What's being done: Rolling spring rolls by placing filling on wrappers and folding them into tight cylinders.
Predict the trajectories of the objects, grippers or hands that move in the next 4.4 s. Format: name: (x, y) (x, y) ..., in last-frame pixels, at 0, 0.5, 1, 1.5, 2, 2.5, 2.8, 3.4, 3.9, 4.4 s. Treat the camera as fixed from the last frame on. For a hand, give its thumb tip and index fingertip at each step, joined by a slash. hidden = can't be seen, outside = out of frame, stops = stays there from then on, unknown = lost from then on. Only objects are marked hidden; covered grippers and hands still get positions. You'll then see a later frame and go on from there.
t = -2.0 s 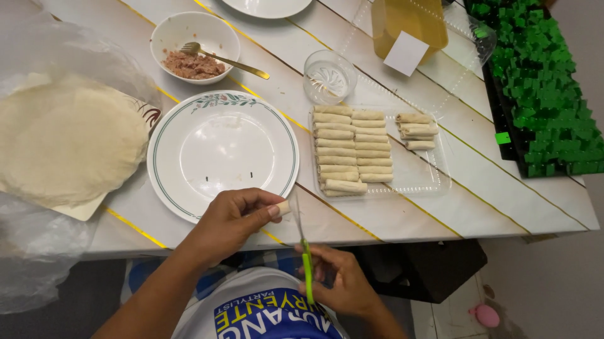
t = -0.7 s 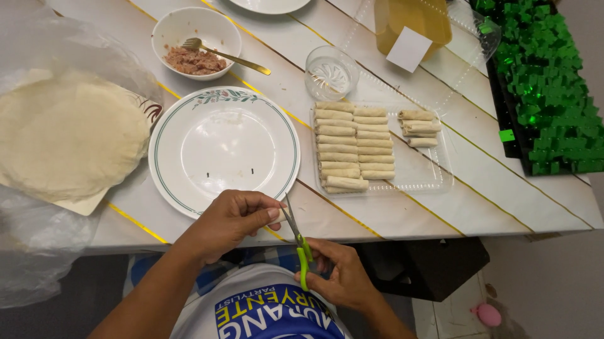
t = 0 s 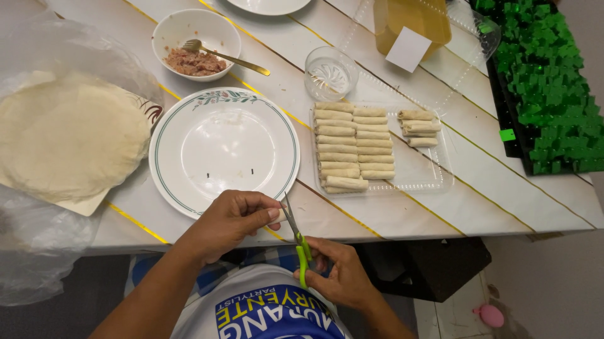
green-handled scissors: (299, 243) (320, 237) (354, 225) (358, 213) stops
spring roll: (276, 215) (276, 209) (270, 206) (266, 203) (260, 208) (243, 200) (233, 200) (234, 193) (231, 197) (242, 199)
left hand: (278, 212)/(286, 213) (276, 212)/(284, 206) (267, 208)/(275, 200) (264, 204)/(270, 192) (272, 212)/(271, 184) (242, 208)/(241, 188) (230, 205)/(232, 188) (220, 205)/(219, 184) (225, 204)/(227, 187) (242, 204)/(245, 186)
right hand: (296, 275)/(297, 239) (311, 274)/(318, 235) (378, 246)/(367, 219) (391, 223)/(383, 199) (273, 219)/(270, 194) (254, 209)/(253, 194) (242, 207)/(240, 193) (246, 199)/(246, 185) (243, 201)/(243, 187) (252, 204)/(252, 189)

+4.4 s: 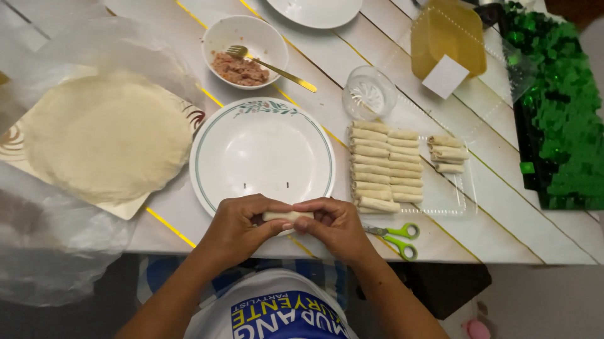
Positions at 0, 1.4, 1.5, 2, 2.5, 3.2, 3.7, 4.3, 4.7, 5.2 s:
spring roll: (288, 217) (342, 225) (375, 222) (423, 209) (416, 207) (417, 206) (418, 207) (418, 208) (418, 208) (423, 208)
left hand: (291, 223)/(295, 205) (337, 247)/(342, 210) (341, 244)/(344, 194) (328, 231)/(329, 189) (350, 226)/(352, 204) (373, 206)/(374, 202) (369, 206)/(372, 203) (374, 207)/(373, 203) (376, 205)/(378, 203) (377, 209)/(381, 199)
right hand: (295, 221)/(294, 206) (361, 235)/(360, 221) (392, 231)/(390, 221) (437, 214)/(433, 207) (430, 212)/(433, 199) (437, 211)/(437, 196) (438, 212)/(436, 197) (427, 211)/(436, 199) (428, 216)/(436, 198) (439, 218)/(441, 200)

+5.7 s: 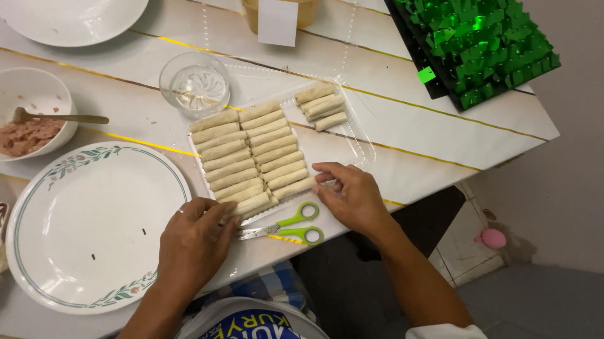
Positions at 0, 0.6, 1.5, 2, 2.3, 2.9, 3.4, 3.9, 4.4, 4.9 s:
left hand: (234, 219)/(232, 203) (236, 220)/(230, 205) (210, 218)/(201, 197) (206, 218)/(198, 200) (198, 221)/(190, 203) (195, 220)/(188, 201) (187, 211)/(182, 193) (180, 213)/(173, 197) (164, 215)/(156, 196) (28, 162)/(12, 132)
right hand: (316, 189)/(314, 168) (321, 184)/(314, 166) (306, 186)/(311, 161) (279, 197)/(297, 162) (276, 197)/(298, 163) (306, 185)/(314, 155) (323, 185)/(317, 158) (328, 181)/(319, 160) (350, 164)/(359, 146) (359, 158)/(360, 137)

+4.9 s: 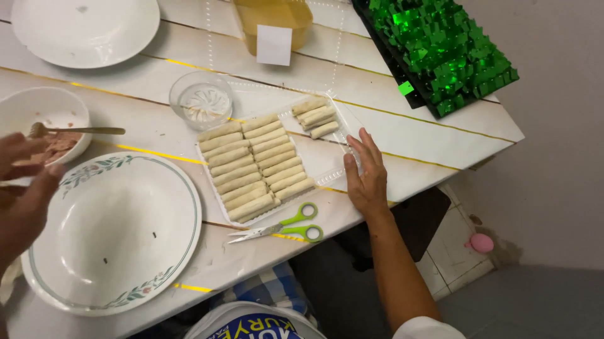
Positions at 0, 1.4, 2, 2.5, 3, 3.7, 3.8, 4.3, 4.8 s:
right hand: (349, 156)/(348, 138) (344, 157)/(338, 146) (340, 152)/(334, 142) (340, 150)/(335, 141) (342, 154)/(336, 143) (319, 177)/(307, 177) (317, 179)/(305, 178) (322, 175)/(305, 174) (321, 175)/(307, 170)

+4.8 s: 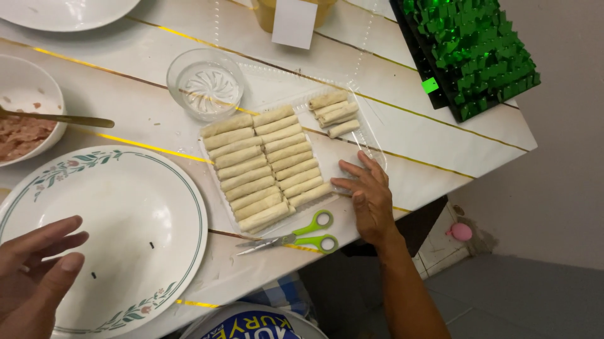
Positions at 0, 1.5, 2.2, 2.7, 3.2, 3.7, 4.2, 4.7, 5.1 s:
left hand: (80, 255)/(72, 222) (126, 241)/(123, 215) (135, 239)/(133, 214) (103, 259)/(106, 231) (38, 325)/(26, 297) outside outside outside outside
right hand: (358, 193)/(334, 180) (383, 194)/(345, 180) (383, 194)/(343, 182) (380, 199)/(348, 189) (408, 212)/(385, 197) (209, 244)/(206, 219) (8, 326)/outside (8, 325)/outside outside

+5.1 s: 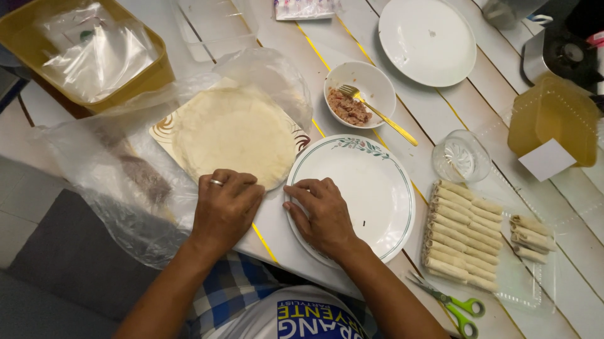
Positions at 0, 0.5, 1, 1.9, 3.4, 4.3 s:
left hand: (261, 191)/(263, 192) (259, 184)/(259, 182) (250, 172)/(249, 163) (255, 163)/(259, 150) (240, 164)/(239, 149) (205, 163)/(205, 151)
right hand: (287, 201)/(284, 188) (286, 198)/(282, 186) (277, 195)/(273, 177) (278, 189)/(274, 168) (288, 142)/(283, 130) (275, 131)/(277, 131)

